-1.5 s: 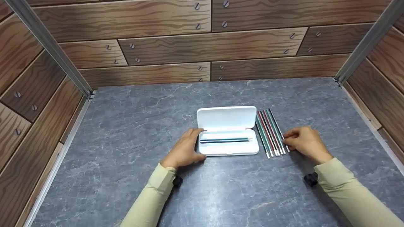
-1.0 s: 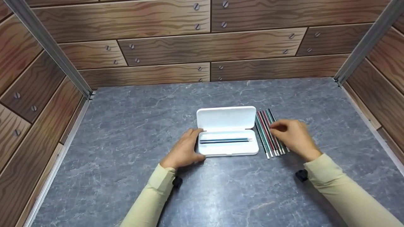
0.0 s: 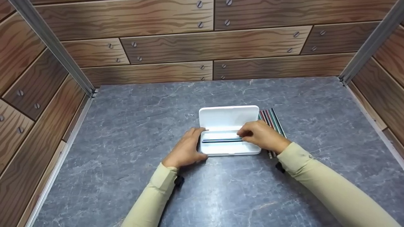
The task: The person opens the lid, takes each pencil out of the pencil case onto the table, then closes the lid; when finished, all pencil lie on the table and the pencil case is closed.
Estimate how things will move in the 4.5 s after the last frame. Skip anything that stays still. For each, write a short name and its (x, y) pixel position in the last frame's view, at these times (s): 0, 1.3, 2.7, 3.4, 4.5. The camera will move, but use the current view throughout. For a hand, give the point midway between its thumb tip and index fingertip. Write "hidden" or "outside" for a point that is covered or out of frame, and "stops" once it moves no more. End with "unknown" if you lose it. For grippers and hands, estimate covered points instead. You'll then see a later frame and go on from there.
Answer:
teal pencil: (228, 139) (238, 124) (287, 130) stops
right hand: (244, 140) (255, 133) (293, 138) (275, 127) (246, 140)

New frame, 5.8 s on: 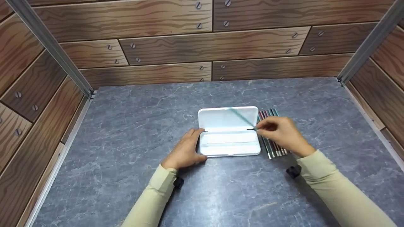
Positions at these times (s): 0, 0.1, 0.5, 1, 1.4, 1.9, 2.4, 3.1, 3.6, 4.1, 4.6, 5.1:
teal pencil: (247, 121) (253, 116) (277, 116) (289, 128) stops
dark blue pencil: (228, 143) (228, 143) (228, 143) (228, 143) (228, 143) (228, 143) (228, 143) (228, 143) (228, 143) (229, 142) (233, 133) (261, 116)
right hand: (261, 133) (267, 131) (285, 130) (296, 138) (296, 140) (294, 134) (254, 135) (245, 143) (246, 145) (246, 144) (250, 139) (274, 130)

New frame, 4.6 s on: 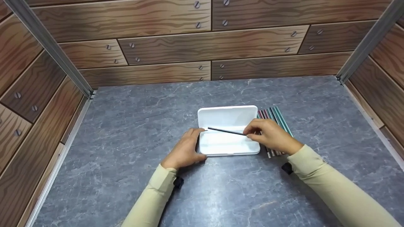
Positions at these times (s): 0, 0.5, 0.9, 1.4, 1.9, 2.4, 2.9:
dark blue pencil: (232, 132) (260, 115) (285, 119) (292, 126) (290, 127) hidden hidden
right hand: (250, 138) (273, 128) (293, 131) (297, 135) (297, 133) (269, 112) (257, 110)

